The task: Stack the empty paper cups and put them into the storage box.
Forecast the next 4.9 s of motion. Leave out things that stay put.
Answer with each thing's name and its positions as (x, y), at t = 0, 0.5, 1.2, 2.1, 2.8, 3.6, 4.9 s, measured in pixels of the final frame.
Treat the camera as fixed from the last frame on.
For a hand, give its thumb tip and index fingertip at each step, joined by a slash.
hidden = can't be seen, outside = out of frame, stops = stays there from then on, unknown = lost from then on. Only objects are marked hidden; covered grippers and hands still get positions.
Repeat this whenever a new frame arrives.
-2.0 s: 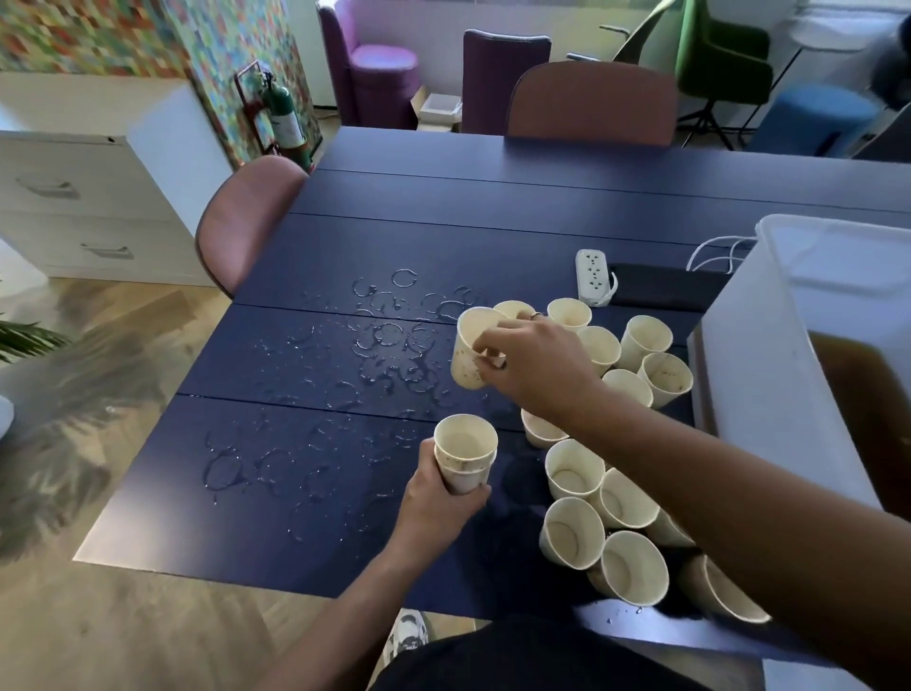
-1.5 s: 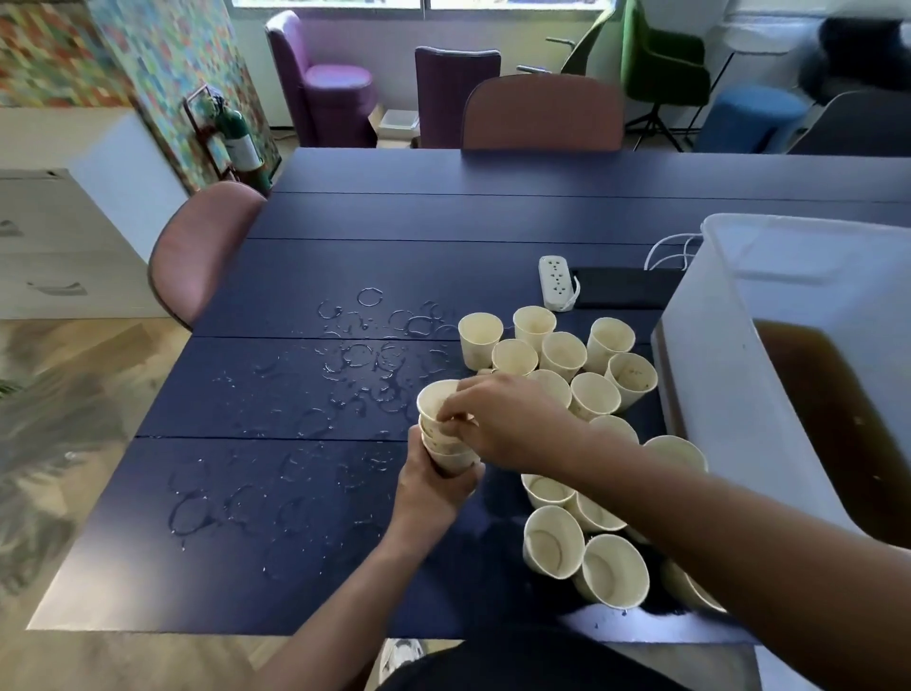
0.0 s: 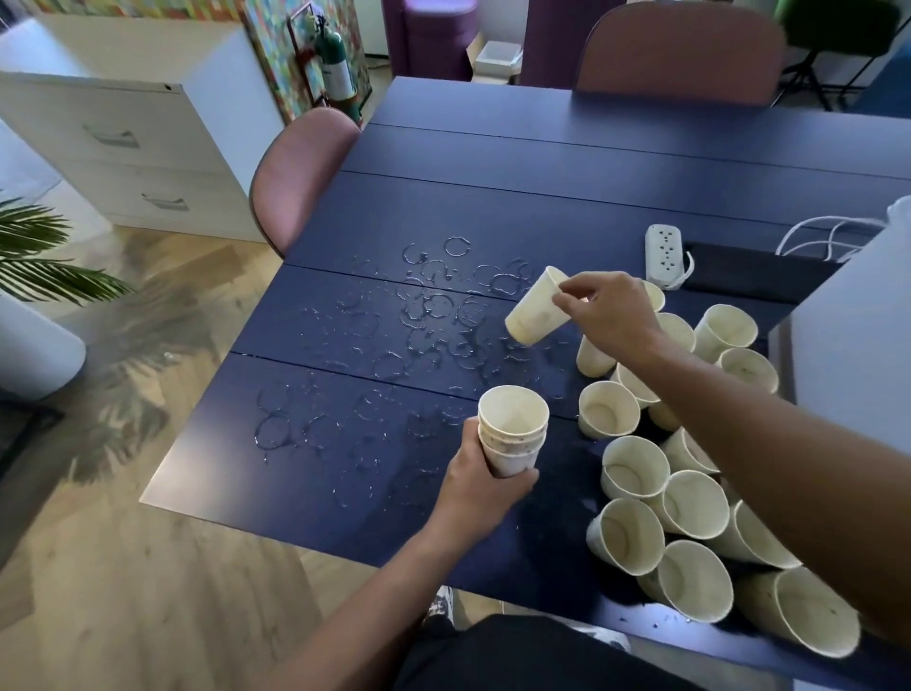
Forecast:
stack of paper cups: (511, 430) (548, 416) (563, 387) (547, 394) (554, 398) (517, 407) (542, 395)
paper cup: (538, 306) (580, 364) hidden hidden hidden hidden hidden
paper cup: (649, 296) (649, 296) (636, 299) (624, 242) (564, 368) hidden hidden
paper cup: (595, 356) (595, 356) (595, 356) (595, 356) (595, 356) (595, 344) (547, 361)
left hand: (532, 474)/(499, 429) (572, 453)/(540, 413) (578, 435)/(550, 388) (565, 441)/(536, 401) (576, 447)/(543, 407) (538, 454)/(506, 411) (564, 445)/(532, 406)
right hand: (559, 293)/(557, 290) (595, 360)/(584, 342) (644, 277)/(641, 278) (632, 249)/(630, 244) (577, 392)/(570, 386) (607, 342)/(603, 344) (552, 375)/(540, 376)

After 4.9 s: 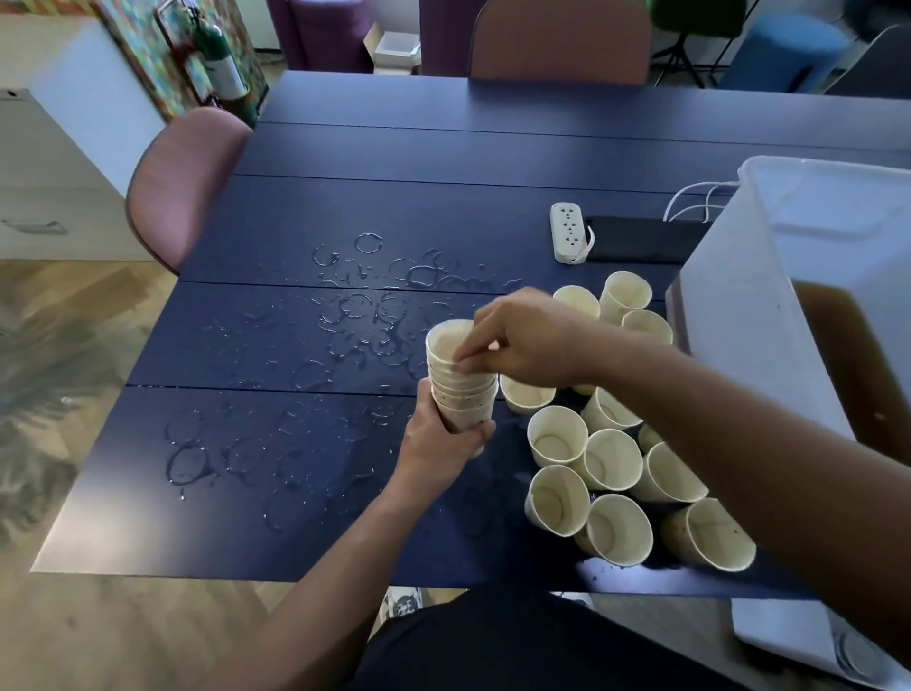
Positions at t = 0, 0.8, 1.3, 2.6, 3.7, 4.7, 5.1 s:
stack of paper cups: (461, 380) (466, 392) (461, 396) (467, 399) (475, 398) (475, 390) (458, 392)
paper cup: (575, 302) (563, 307) (571, 306) (490, 284) hidden hidden hidden
paper cup: (551, 352) (551, 352) (551, 352) (551, 352) (546, 342) (475, 358) hidden
left hand: (487, 426)/(453, 393) (490, 441)/(457, 404) (484, 444)/(450, 404) (488, 446)/(456, 410) (495, 448)/(461, 411) (499, 445)/(466, 412) (486, 444)/(450, 410)
right hand: (459, 360)/(448, 363) (562, 309)/(562, 313) (551, 316)/(556, 322) (515, 292)/(512, 263) (548, 359)/(543, 359) (485, 367)/(480, 369) (525, 320)/(524, 325)

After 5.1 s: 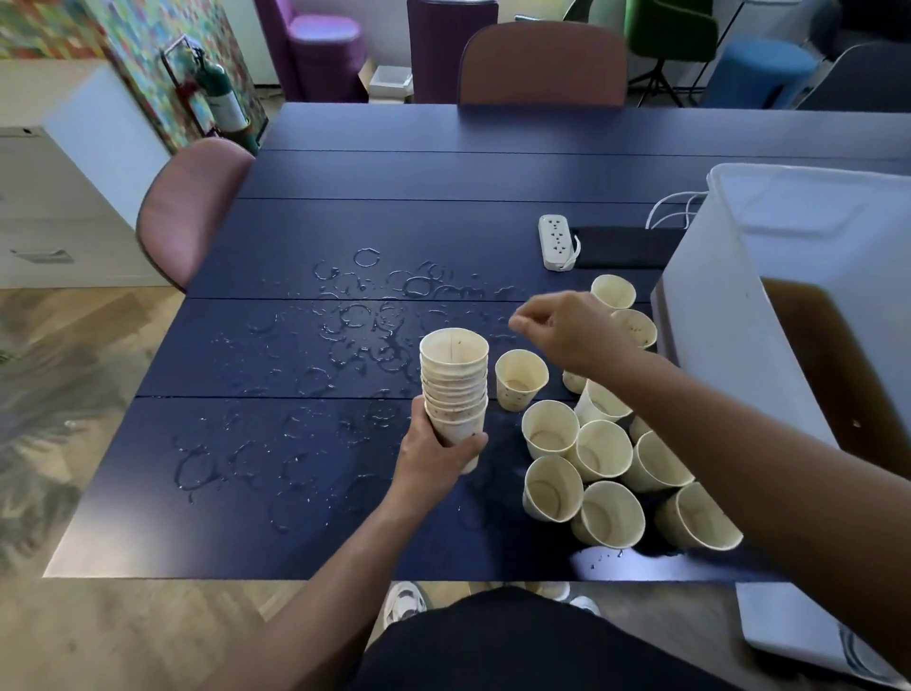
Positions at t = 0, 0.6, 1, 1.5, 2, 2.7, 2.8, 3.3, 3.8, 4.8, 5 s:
stack of paper cups: (454, 388) (451, 398) (453, 398) (456, 393) (452, 386) (450, 386) (451, 386) (437, 407) (450, 461) (470, 486) (489, 482)
paper cup: (520, 379) (502, 374) (459, 295) (457, 352) hidden hidden hidden hidden hidden hidden hidden
paper cup: (549, 427) (549, 427) (549, 427) (549, 427) (545, 437) (461, 282) (454, 312) hidden hidden hidden hidden
paper cup: (552, 489) (552, 489) (552, 489) (552, 489) (552, 489) (552, 489) (552, 489) (552, 489) (545, 495) (476, 456) hidden
left hand: (482, 436)/(446, 406) (475, 446)/(441, 414) (478, 442)/(446, 412) (478, 444)/(447, 414) (474, 436)/(443, 405) (473, 433)/(442, 404) (473, 432)/(442, 404) (450, 464)/(422, 426) (475, 522)/(440, 481) (497, 552)/(458, 515) (510, 554)/(470, 503)
right hand: (514, 316)/(513, 321) (511, 357)/(508, 349) (482, 284)/(477, 274) (472, 329)/(476, 333) (516, 433)/(529, 422) (487, 280)/(480, 272) (474, 304)/(468, 299) (479, 354)/(489, 358) (536, 494)/(549, 496) (501, 481)/(482, 466) (538, 433)/(520, 428)

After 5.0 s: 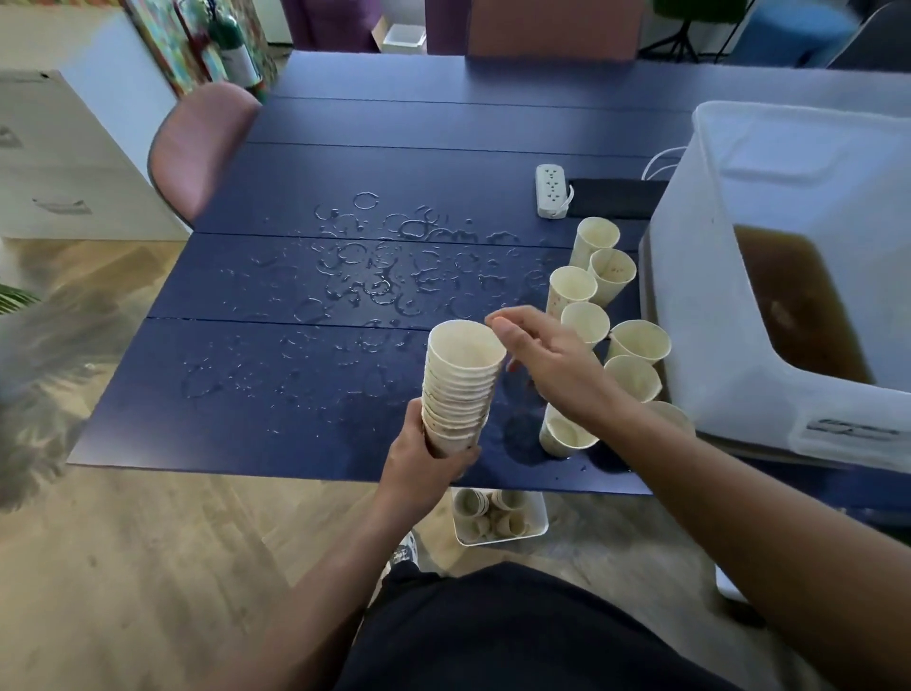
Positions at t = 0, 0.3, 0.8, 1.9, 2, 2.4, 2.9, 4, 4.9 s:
stack of paper cups: (460, 388) (479, 412) (506, 561) (503, 513) (503, 513) (503, 513) hidden hidden hidden
paper cup: (565, 433) (565, 433) (565, 433) (565, 433) (565, 433) (565, 433) (565, 433) (565, 433) (528, 406)
left hand: (476, 450)/(442, 405) (486, 473)/(459, 420) (495, 590)/(474, 522) (484, 520)/(481, 530) (486, 529)/(484, 537) (506, 555)/(512, 552) (519, 532)/(530, 531) (552, 471)/(528, 401) (543, 434)/(509, 397)
right hand: (495, 321)/(482, 324) (514, 356)/(483, 403) (527, 522)/(497, 522) (538, 505)/(536, 507) (541, 509)/(537, 509) (543, 546)/(535, 539) (553, 557)/(555, 569) (592, 374)/(575, 368) (577, 382)/(559, 377)

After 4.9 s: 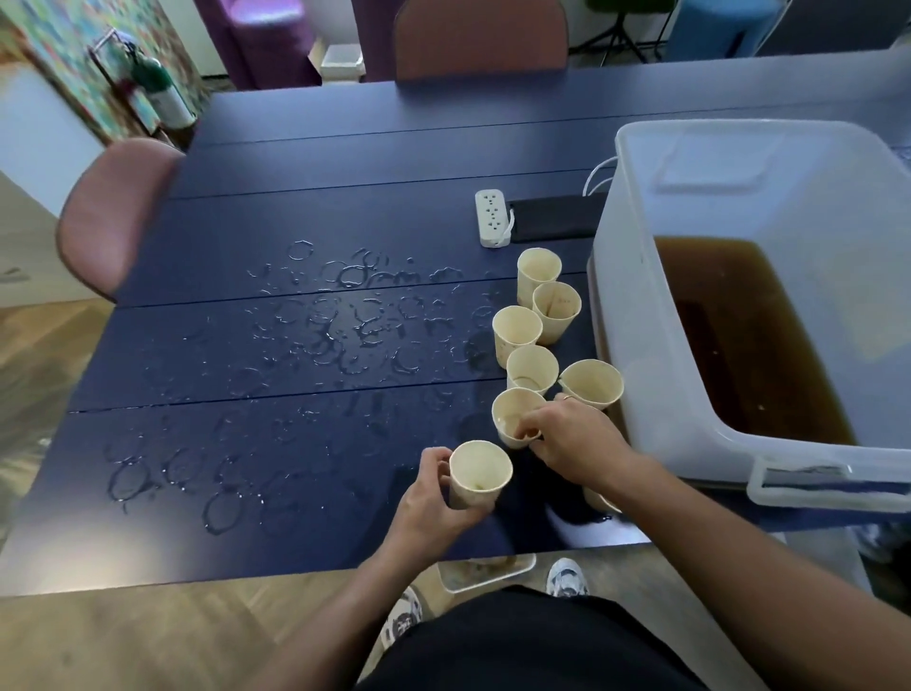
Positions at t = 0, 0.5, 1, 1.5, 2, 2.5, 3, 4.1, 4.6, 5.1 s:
paper cup: (477, 474) (455, 462) (466, 460) (474, 450) (500, 464) (516, 476) (502, 475) (499, 468) (497, 471) (504, 464)
paper cup: (517, 417) (491, 379) (465, 414) (478, 417) hidden hidden hidden hidden hidden hidden
paper cup: (602, 500) (602, 500) (602, 500) (602, 500) (602, 500) (608, 479) (587, 447) (507, 441) hidden hidden
paper cup: (575, 443) (575, 443) (575, 443) (575, 443) (575, 443) (575, 443) (575, 443) (575, 443) (568, 436) (521, 419)
left hand: (495, 504)/(458, 463) (474, 492)/(449, 454) (486, 479)/(453, 438) (496, 472)/(466, 427) (516, 493)/(493, 441) (526, 510)/(510, 455) (517, 506)/(495, 453) (521, 497)/(496, 441) (515, 497)/(493, 444) (528, 490)/(502, 438)
right hand: (528, 438)/(510, 433) (507, 385)/(506, 373) (476, 414)/(470, 407) (486, 440)/(480, 434) (564, 424)/(554, 395) (600, 493)/(605, 481) (584, 439)/(590, 435) (542, 426)/(546, 416) (574, 440)/(577, 438) (522, 437)/(519, 426)

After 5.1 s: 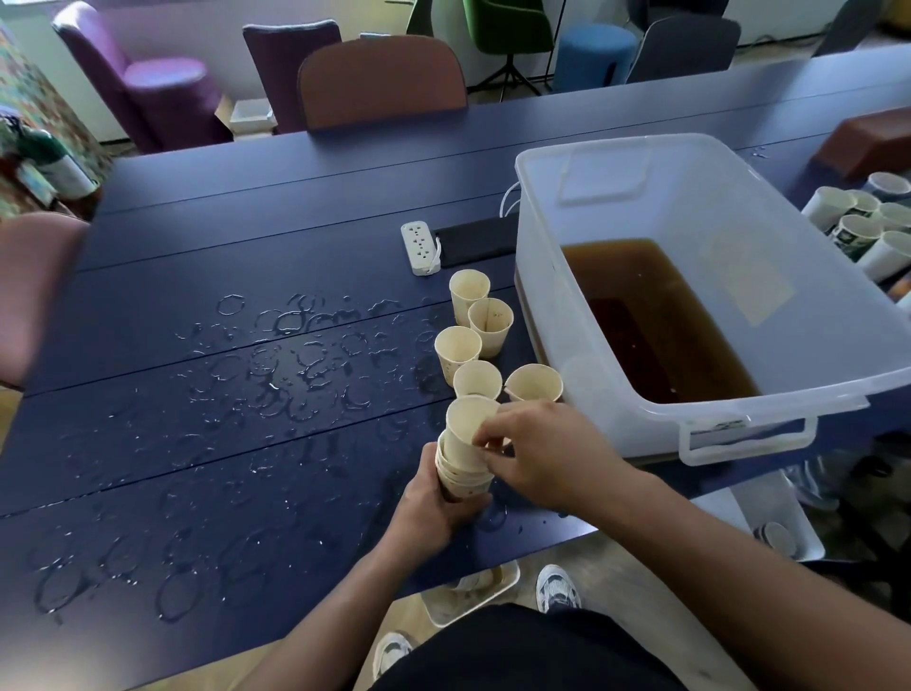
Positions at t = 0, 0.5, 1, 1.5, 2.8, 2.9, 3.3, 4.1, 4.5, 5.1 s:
paper cup: (464, 479) (463, 480) (447, 489) (451, 479) (443, 482) (448, 480) (447, 475) (424, 479) (429, 474) (438, 450)
paper cup: (534, 385) (534, 385) (513, 417) (455, 405) hidden hidden hidden hidden hidden hidden
paper cup: (477, 382) (477, 382) (477, 382) hidden (471, 369) (466, 364) (450, 396) hidden hidden hidden
paper cup: (457, 352) (457, 352) (457, 352) (457, 352) (457, 352) (457, 352) (457, 352) (458, 360) (429, 331) (431, 386)
left hand: (491, 499)/(460, 455) (483, 502)/(456, 458) (467, 506)/(436, 461) (478, 500)/(449, 456) (464, 498)/(433, 453) (470, 496)/(441, 453) (474, 490)/(442, 447) (446, 491)/(414, 453) (450, 485)/(418, 448) (467, 463)/(434, 422)
right hand: (473, 447)/(470, 438) (502, 422)/(507, 377) (522, 407)/(518, 388) (463, 409)/(454, 392) (483, 376)/(482, 360) (482, 372)/(479, 356) (466, 407)/(462, 397) (472, 392)/(450, 390) (447, 323)/(442, 303) (439, 366)/(432, 362)

